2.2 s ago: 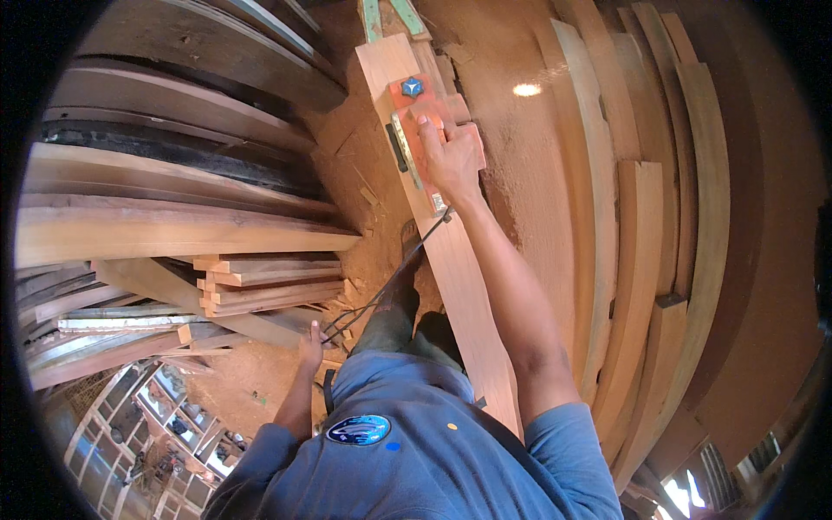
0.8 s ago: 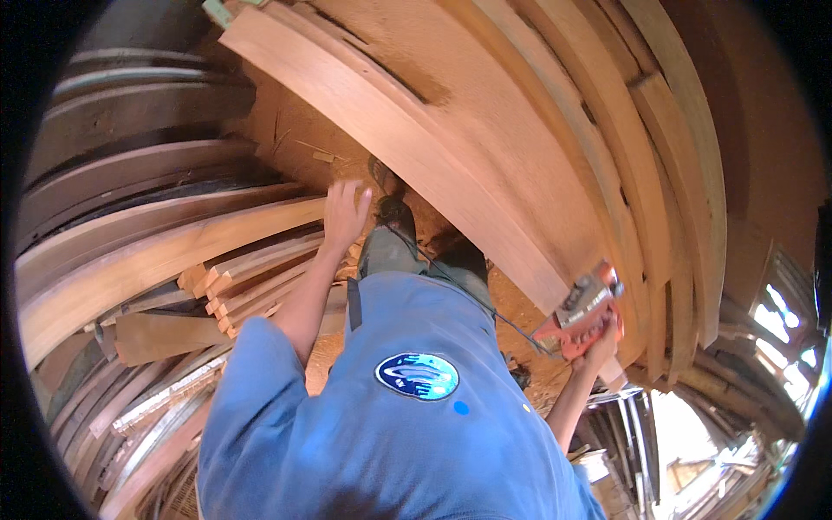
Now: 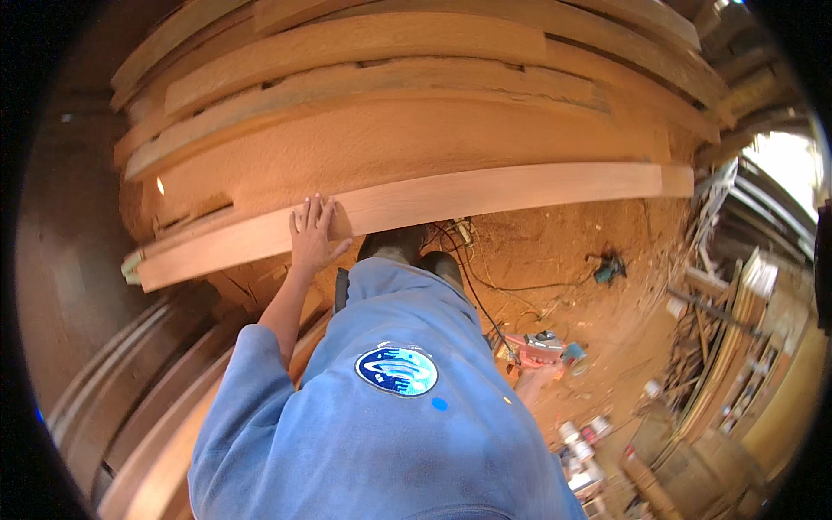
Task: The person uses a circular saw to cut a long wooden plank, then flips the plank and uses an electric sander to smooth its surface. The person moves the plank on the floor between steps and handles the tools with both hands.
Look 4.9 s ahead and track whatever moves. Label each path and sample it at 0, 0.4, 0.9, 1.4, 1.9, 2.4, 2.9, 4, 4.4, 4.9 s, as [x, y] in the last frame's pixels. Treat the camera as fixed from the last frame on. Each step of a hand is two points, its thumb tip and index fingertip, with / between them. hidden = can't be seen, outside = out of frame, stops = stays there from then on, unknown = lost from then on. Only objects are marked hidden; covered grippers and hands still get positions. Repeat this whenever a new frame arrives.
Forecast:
orange electric planer: [539, 351] [482, 387] [461, 381] [476, 356] [491, 328] [491, 323] stops
long planed wooden plank: [397, 204] [397, 204] [397, 204] [397, 204] [397, 204] [397, 204] [397, 204] [483, 185] [511, 177] [513, 185]
black power cord: [474, 299] [472, 314] [469, 337] [490, 307] [483, 288] [478, 282] [500, 285] hidden hidden hidden
left hand: [351, 241]/[332, 200] [448, 224]/[461, 173] [537, 208]/[563, 180] [525, 182]/[567, 161] [529, 161]/[570, 143] [531, 154]/[571, 135] [527, 178]/[567, 153] [309, 195]/[315, 211] [307, 180]/[322, 176] [301, 202]/[313, 200]
right hand: [560, 356]/[552, 351] [512, 390]/[509, 380] [463, 398]/[464, 395] [472, 363]/[468, 364] [487, 328]/[481, 330] [484, 320]/[478, 322] [471, 333]/[470, 334] [574, 229]/[578, 232] [580, 155]/[601, 198] [577, 167]/[599, 203]

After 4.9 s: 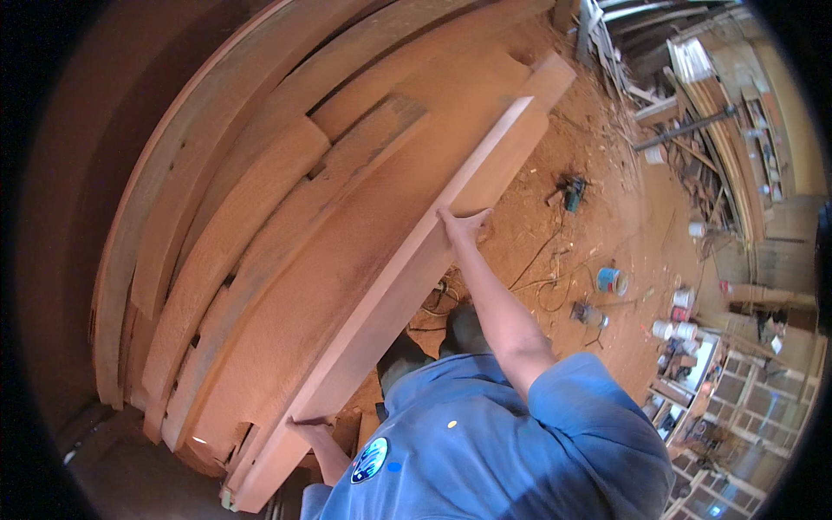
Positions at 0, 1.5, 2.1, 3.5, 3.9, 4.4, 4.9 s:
long planed wooden plank: [397, 292] [648, 148] [541, 373] [637, 439] [640, 466] [616, 508] outside
left hand: [286, 416]/[295, 402] [450, 351]/[458, 328] [466, 397]/[445, 390] [639, 413]/[620, 449] [630, 453]/[624, 473] [608, 490]/[606, 502] [593, 509]/[591, 515]
right hand: [438, 209]/[494, 209] [721, 218]/[697, 184] [762, 259]/[739, 186] [612, 473]/[590, 474] [621, 483]/[607, 483] [609, 517]/[598, 515] outside

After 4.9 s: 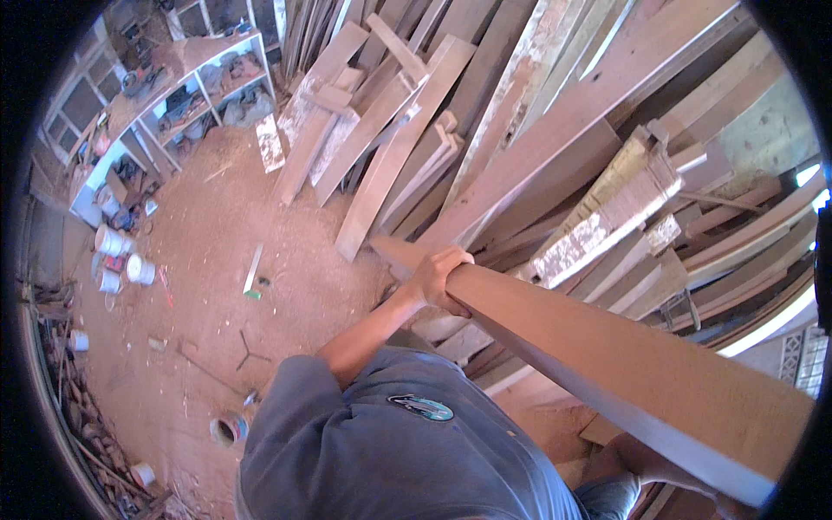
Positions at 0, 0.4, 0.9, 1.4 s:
long planed wooden plank: [546, 331] [561, 94] [565, 22] [569, 46]
left hand: [470, 318]/[468, 265] [466, 179]/[451, 147] [525, 98]/[500, 43] [542, 101]/[528, 52]
right hand: [656, 339]/[652, 291] [734, 49]/[731, 43] [624, 2]/[626, 10] [457, 363]/[466, 368]

